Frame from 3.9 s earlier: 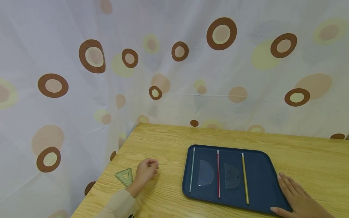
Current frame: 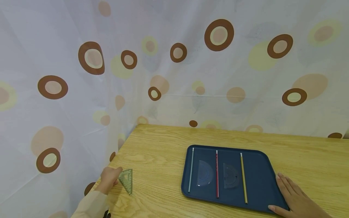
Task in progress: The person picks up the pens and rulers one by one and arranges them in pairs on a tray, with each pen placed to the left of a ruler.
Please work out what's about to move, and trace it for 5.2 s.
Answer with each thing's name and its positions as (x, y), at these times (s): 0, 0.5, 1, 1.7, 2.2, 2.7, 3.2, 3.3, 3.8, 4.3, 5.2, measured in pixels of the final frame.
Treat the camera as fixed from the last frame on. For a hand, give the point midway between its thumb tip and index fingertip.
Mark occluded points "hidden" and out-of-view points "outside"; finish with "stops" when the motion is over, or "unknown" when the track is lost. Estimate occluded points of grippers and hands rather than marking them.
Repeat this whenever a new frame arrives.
transparent triangle ruler: (127, 179) (128, 180) (128, 181) (128, 181) (129, 181) (129, 181) (128, 181) (129, 180) (130, 179) (130, 178) (140, 171)
left hand: (124, 169) (129, 169) (132, 169) (132, 168) (132, 170) (130, 168) (128, 167) (129, 168) (130, 168) (129, 169) (141, 162)

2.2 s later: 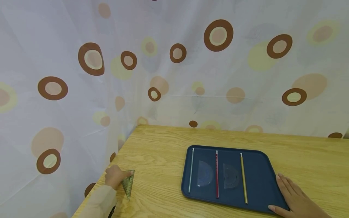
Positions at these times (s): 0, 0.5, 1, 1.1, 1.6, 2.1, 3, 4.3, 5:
transparent triangle ruler: (128, 181) (128, 181) (128, 181) (128, 181) (129, 180) (130, 178) (140, 172) (154, 172) (159, 171)
left hand: (132, 170) (131, 169) (128, 168) (129, 168) (130, 169) (129, 170) (141, 163) (154, 162) (159, 161)

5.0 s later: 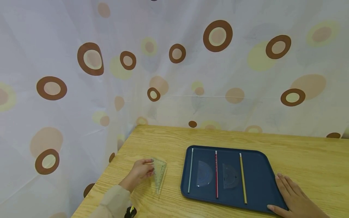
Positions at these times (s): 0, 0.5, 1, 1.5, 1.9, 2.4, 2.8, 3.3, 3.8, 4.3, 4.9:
transparent triangle ruler: (159, 171) (164, 171) (171, 170) (183, 168) (186, 168) (191, 167) (195, 167) (201, 168) (206, 169) (211, 170) (219, 172)
left hand: (159, 162) (163, 161) (170, 159) (180, 158) (184, 158) (189, 157) (192, 157) (199, 157) (203, 159) (207, 159) (215, 160)

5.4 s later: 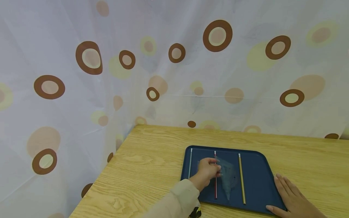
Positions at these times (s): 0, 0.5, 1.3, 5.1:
transparent triangle ruler: (226, 174) (233, 175) (246, 178) hidden
left hand: (222, 162) (230, 162) (242, 166) unknown

